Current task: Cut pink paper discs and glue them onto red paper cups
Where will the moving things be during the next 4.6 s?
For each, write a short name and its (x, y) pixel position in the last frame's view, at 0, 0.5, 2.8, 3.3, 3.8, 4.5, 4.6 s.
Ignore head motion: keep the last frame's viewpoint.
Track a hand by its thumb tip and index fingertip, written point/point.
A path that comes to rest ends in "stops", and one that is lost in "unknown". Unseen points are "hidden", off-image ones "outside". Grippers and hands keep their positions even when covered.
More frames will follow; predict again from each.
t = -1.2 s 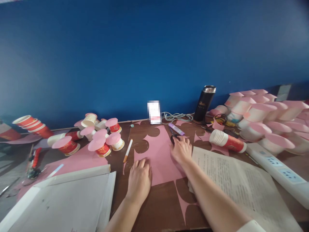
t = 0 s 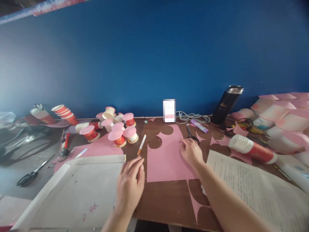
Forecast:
red paper cup: hidden hidden (236, 144) (237, 141) (192, 126) (157, 131) (156, 131)
left hand: (142, 168)/(145, 160) (127, 173)/(129, 166) (232, 150)/(234, 152) (234, 141)/(230, 145) (189, 133)/(186, 137) (156, 139)/(156, 141) (155, 139)/(156, 141)

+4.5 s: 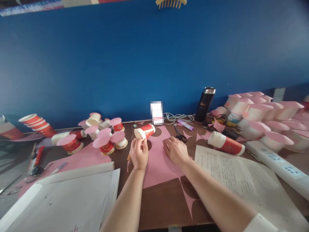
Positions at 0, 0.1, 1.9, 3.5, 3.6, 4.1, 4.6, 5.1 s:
pink paper sheet with round cutouts: (157, 161) (156, 160) (173, 164) (169, 155) (169, 154) (161, 159) (164, 181) (161, 159)
red paper cup: (145, 132) (145, 132) (137, 131) (132, 132) (129, 132) (117, 132) (135, 131) (139, 133)
left hand: (145, 140)/(145, 142) (144, 140)/(145, 142) (133, 136)/(134, 137) (131, 137)/(132, 139) unknown
right hand: (165, 143)/(164, 142) (163, 145)/(163, 143) (178, 142)/(169, 140) (179, 147)/(177, 147) (177, 141)/(175, 141) (176, 141)/(169, 137) (155, 163)/(155, 155) (152, 147)/(153, 142)

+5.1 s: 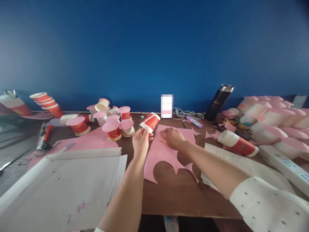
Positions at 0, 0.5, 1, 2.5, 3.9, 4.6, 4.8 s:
pink paper sheet with round cutouts: (168, 151) (169, 148) (170, 147) (164, 141) (166, 137) stops
red paper cup: (150, 122) (151, 125) (151, 125) (178, 120) (157, 145) stops
printed paper sheets: (249, 175) (249, 175) (250, 187) (234, 189) stops
left hand: (148, 127)/(149, 129) (148, 128)/(149, 131) (149, 128)/(150, 131) (164, 150)/(164, 141) (142, 129)/(145, 127) (151, 128)/(152, 127) (153, 128)/(154, 128)
right hand: (160, 139)/(161, 135) (188, 136)/(183, 131) (204, 172)/(204, 153) (176, 123)/(176, 123) (156, 153)/(159, 141) stops

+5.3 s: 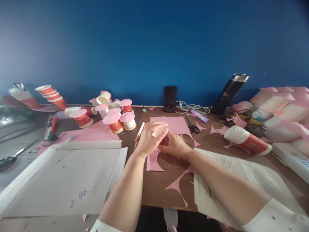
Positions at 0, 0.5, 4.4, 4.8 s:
left hand: (167, 130)/(168, 126) (166, 133)/(170, 132) stops
right hand: (159, 144)/(161, 137) (173, 124)/(169, 121) unknown

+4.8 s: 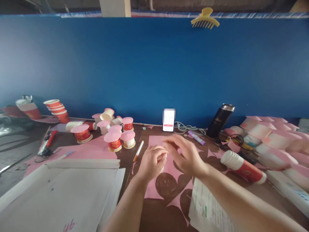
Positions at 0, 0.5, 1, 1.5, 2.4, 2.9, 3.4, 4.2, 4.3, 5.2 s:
white and orange pen: (139, 151) (139, 151) (141, 151) (160, 139) (174, 143) (180, 146) (201, 137) (181, 152) (180, 153) (176, 159)
left hand: (165, 156)/(169, 155) (165, 155)/(169, 155) (164, 154)/(168, 155) (166, 156)/(171, 151) (159, 153)/(156, 141) (164, 154)/(163, 153) (146, 146)/(144, 143) (165, 158)/(164, 148) stops

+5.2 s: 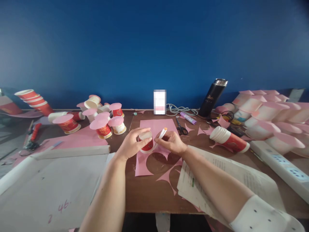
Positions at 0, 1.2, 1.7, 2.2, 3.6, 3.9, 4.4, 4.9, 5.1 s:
white and orange pen: (160, 137) (161, 144) (165, 140) (165, 138) (159, 128) (157, 127) (154, 125) (149, 125) (147, 125)
right hand: (156, 139)/(156, 142) (158, 149)/(154, 149) (162, 143)/(159, 143) (162, 141)/(160, 141) (156, 132)/(159, 134) (154, 131)/(158, 133) (150, 130)/(153, 132) (148, 132)/(148, 133) (146, 132)/(148, 133)

